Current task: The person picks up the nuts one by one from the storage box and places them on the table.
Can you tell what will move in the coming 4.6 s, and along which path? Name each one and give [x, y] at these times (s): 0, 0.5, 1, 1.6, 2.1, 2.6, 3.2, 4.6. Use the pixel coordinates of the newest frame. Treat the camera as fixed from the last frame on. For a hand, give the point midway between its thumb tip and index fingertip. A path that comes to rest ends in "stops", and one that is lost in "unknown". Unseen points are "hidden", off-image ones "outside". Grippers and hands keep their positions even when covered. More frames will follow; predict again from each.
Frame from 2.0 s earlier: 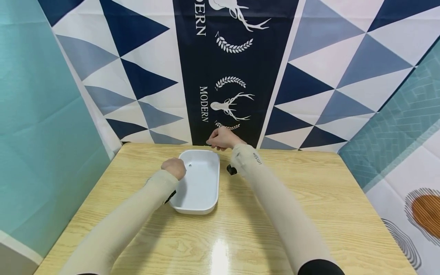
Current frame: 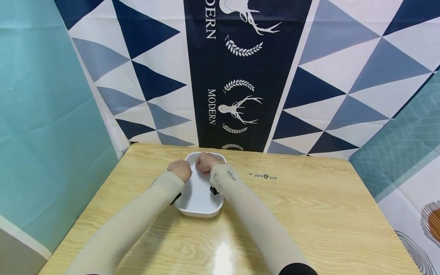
small metal nut: hidden [198, 173] [199, 170] [201, 166] [209, 163] [236, 157] [265, 165] [279, 179]
right hand: [206, 170] [206, 173] [208, 170] [209, 166] [218, 163] [246, 157] [275, 165] [289, 180]

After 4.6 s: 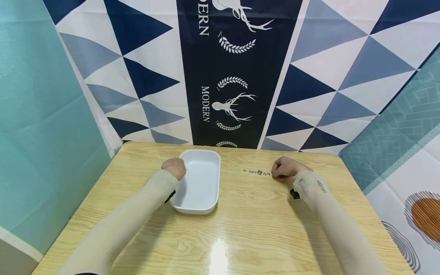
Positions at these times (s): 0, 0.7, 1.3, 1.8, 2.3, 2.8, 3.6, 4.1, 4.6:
right hand: [282, 176] [281, 175] [282, 173] [269, 160] [248, 149] [230, 144] [205, 155] [197, 162] [194, 168]

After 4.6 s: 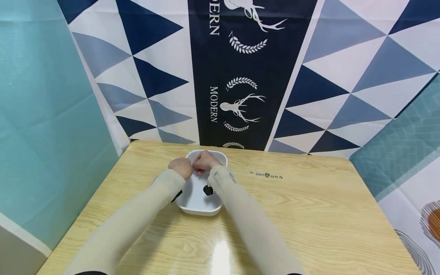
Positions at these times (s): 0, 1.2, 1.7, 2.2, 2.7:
small metal nut: hidden [194, 172] [200, 165] [215, 153] [245, 154]
right hand: [201, 168] [202, 171] [210, 166] [224, 155] [257, 154]

